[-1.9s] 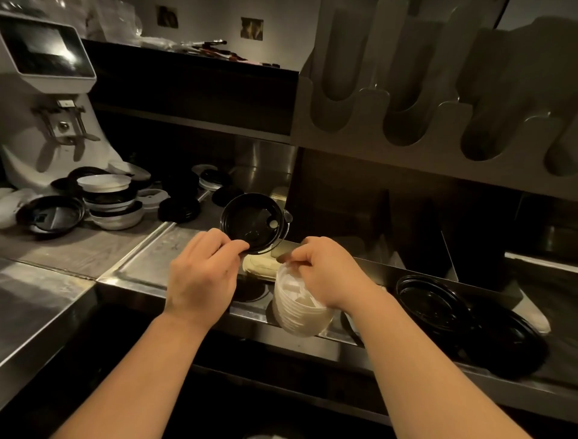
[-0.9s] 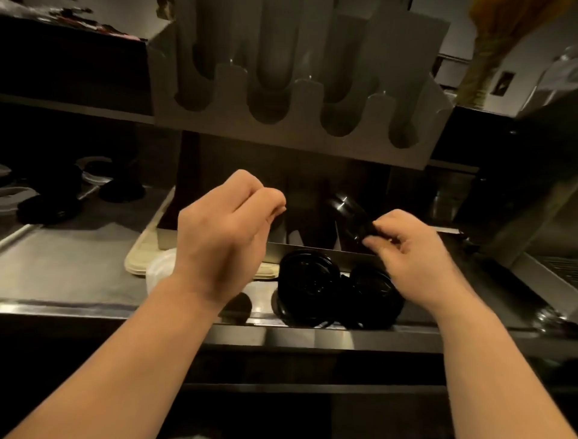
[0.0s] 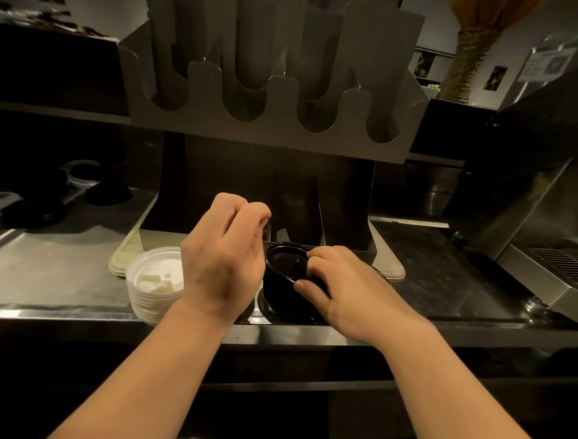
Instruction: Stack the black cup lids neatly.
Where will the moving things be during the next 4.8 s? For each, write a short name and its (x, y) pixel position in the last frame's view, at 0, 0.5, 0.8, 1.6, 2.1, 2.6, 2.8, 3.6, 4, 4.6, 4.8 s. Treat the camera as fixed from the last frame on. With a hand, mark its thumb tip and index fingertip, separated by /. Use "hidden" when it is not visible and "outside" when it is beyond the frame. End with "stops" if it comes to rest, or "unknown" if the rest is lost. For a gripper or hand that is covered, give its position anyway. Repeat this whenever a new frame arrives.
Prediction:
black cup lid: hidden (248, 231) (247, 234) (309, 230) (397, 222) (382, 261) (367, 270) (364, 281) (366, 279) (357, 280) (357, 280)
left hand: (248, 216)/(258, 217) (230, 205)/(232, 202) (225, 202)/(227, 197) (290, 235)/(294, 217) (402, 254)/(409, 236) (364, 280)/(380, 276) (361, 268)/(381, 269) (347, 293)/(365, 296) (347, 290)/(362, 294) (338, 269)/(346, 267) (238, 251)/(241, 249)
right hand: (293, 279)/(301, 283) (271, 294)/(276, 233) (260, 309)/(259, 250) (332, 225)/(334, 210) (423, 232)/(416, 201) (399, 253)/(394, 249) (385, 263)/(382, 256) (379, 270)/(377, 259) (380, 275)/(375, 261) (356, 271)/(353, 260) (310, 232)/(302, 229)

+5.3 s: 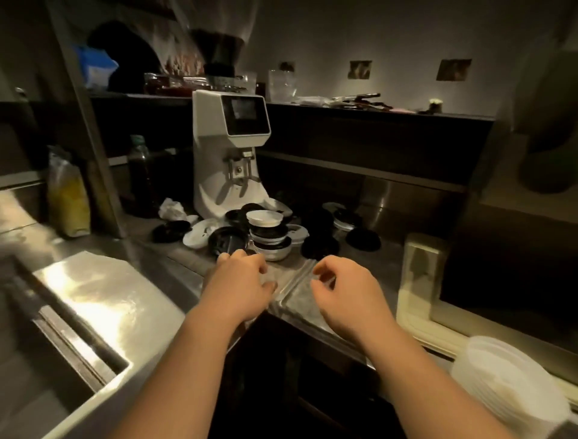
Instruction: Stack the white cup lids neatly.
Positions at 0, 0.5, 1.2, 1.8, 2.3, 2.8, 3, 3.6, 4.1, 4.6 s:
white cup lid: (265, 217) (260, 217) (342, 227) outside (557, 340) (499, 365) (505, 360) (500, 358) stops
black cup lid: (267, 230) (286, 233) (333, 240) (544, 382) (436, 352) (459, 394) (460, 394) (510, 419) outside outside
white cup lid: (268, 239) (283, 241) (320, 246) (527, 401) (436, 377) (452, 413) (455, 416) (468, 422) outside outside
left hand: (278, 279)/(269, 268) (239, 253)/(233, 238) (350, 279)/(329, 208) outside/(520, 325) (440, 364)/(416, 312) (462, 402)/(441, 347) (463, 406)/(445, 349) (472, 393)/(519, 368) outside outside
right hand: (316, 276)/(310, 269) (247, 236)/(263, 220) (331, 247)/(322, 240) outside (542, 356)/(546, 386) (495, 379)/(476, 357) (496, 384)/(474, 365) outside outside outside

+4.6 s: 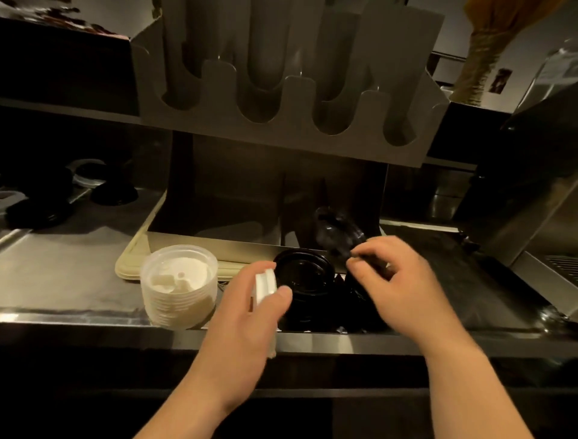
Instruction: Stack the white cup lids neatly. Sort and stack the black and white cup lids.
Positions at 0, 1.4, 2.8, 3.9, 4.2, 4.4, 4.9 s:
black cup lid: (340, 235) hidden hidden (307, 270) stops
white cup lid: (265, 291) (198, 294) (158, 272) (167, 264) stops
white cup lid: outside outside outside (110, 201) (170, 231) (189, 236) (238, 231)
white cup lid: outside outside outside outside (74, 232) (38, 221) (57, 236)
black cup lid: outside outside outside outside (81, 231) (34, 224) (53, 238)
left hand: (288, 276)/(280, 257) (157, 262)/(219, 240) (185, 311)/(136, 229) (26, 237)/(16, 208) (116, 283)/(112, 257) (94, 261)/(93, 233) (113, 257)/(86, 240)
right hand: (350, 260)/(346, 252) (241, 276)/(240, 248) (168, 306)/(173, 275) outside/(45, 181) (110, 220)/(107, 215) (189, 217)/(170, 220) (250, 234)/(248, 210)

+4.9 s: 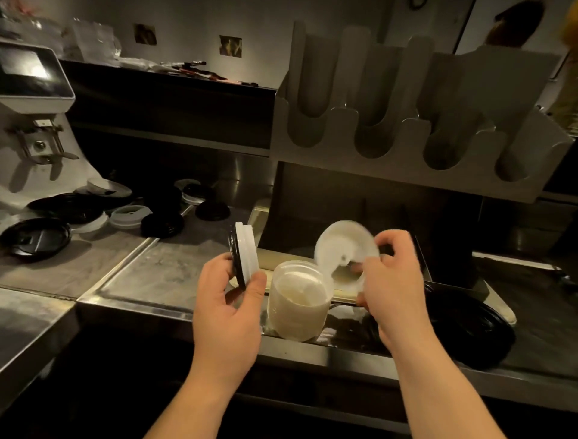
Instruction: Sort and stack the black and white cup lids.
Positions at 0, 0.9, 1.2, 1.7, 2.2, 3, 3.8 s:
white cup lid: (346, 254) (300, 281) (302, 281) (291, 285) (291, 285) hidden hidden
white cup lid: (247, 253) (260, 268) (255, 264) (298, 257) (316, 271) (309, 269) (294, 277)
black cup lid: (236, 254) (250, 269) (244, 265) (242, 255) (248, 263) (256, 267) (211, 262)
left hand: (264, 272)/(262, 258) (272, 286)/(270, 276) (270, 284)/(267, 268) (256, 276)/(244, 265) (261, 279)/(257, 269) (315, 325)/(280, 268) (222, 288)/(221, 276)
right hand: (363, 259)/(366, 238) (294, 295)/(295, 274) (293, 289)/(305, 247) (297, 284)/(311, 236) (322, 280)/(317, 273) (312, 295)/(303, 283) (307, 299)/(303, 278)

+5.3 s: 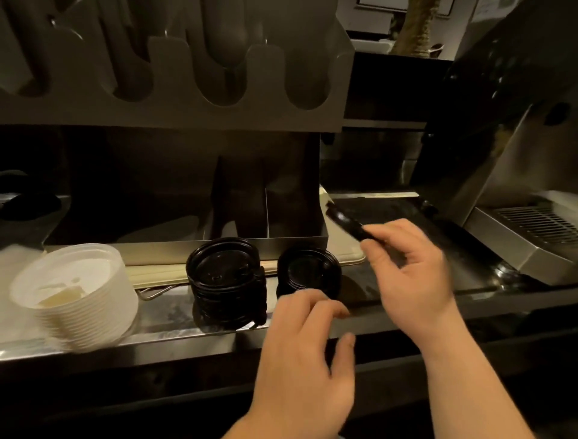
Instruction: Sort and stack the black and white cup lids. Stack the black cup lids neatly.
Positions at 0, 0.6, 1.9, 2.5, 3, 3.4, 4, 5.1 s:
black cup lid: (350, 224) (306, 269) hidden hidden hidden hidden (232, 296) hidden
black cup lid: hidden hidden outside outside outside outside (191, 150) (307, 261)
black cup lid: outside outside outside outside outside outside outside (208, 244)
white cup lid: hidden hidden outside outside outside outside outside (131, 247)
left hand: (359, 345)/(358, 317) (318, 344)/(307, 288) outside outside outside outside outside (190, 288)/(203, 272)
right hand: (364, 242)/(352, 229) (317, 295)/(304, 283) outside outside outside outside (263, 173)/(242, 167) (297, 254)/(302, 224)

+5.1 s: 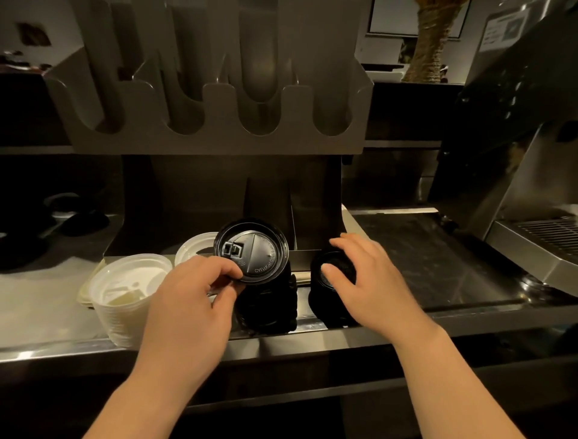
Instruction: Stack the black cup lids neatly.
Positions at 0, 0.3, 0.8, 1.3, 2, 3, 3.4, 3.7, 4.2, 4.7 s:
black cup lid: (251, 252) (239, 253) (246, 253) (312, 260) (363, 249) (323, 277) stops
white cup lid: (199, 251) (178, 253) (177, 256) (245, 236) (242, 244) (233, 252) (221, 254) (197, 262) (40, 248) (51, 279)
left hand: (233, 291)/(247, 276) (225, 293)/(237, 276) (232, 294)/(243, 278) (270, 297)/(288, 288) (259, 284)/(267, 279) (257, 288)/(265, 283) (252, 298)/(258, 295) (242, 300)/(245, 293) (66, 239)/(73, 228) (92, 300)/(107, 286)
right hand: (325, 263)/(328, 236) (322, 270)/(323, 242) (339, 253)/(340, 234) (316, 238)/(324, 190) (376, 243)/(372, 238) (314, 261)/(310, 250) (321, 252)/(320, 232) (317, 240)/(302, 221) (143, 247)/(133, 242) (118, 310)/(104, 301)

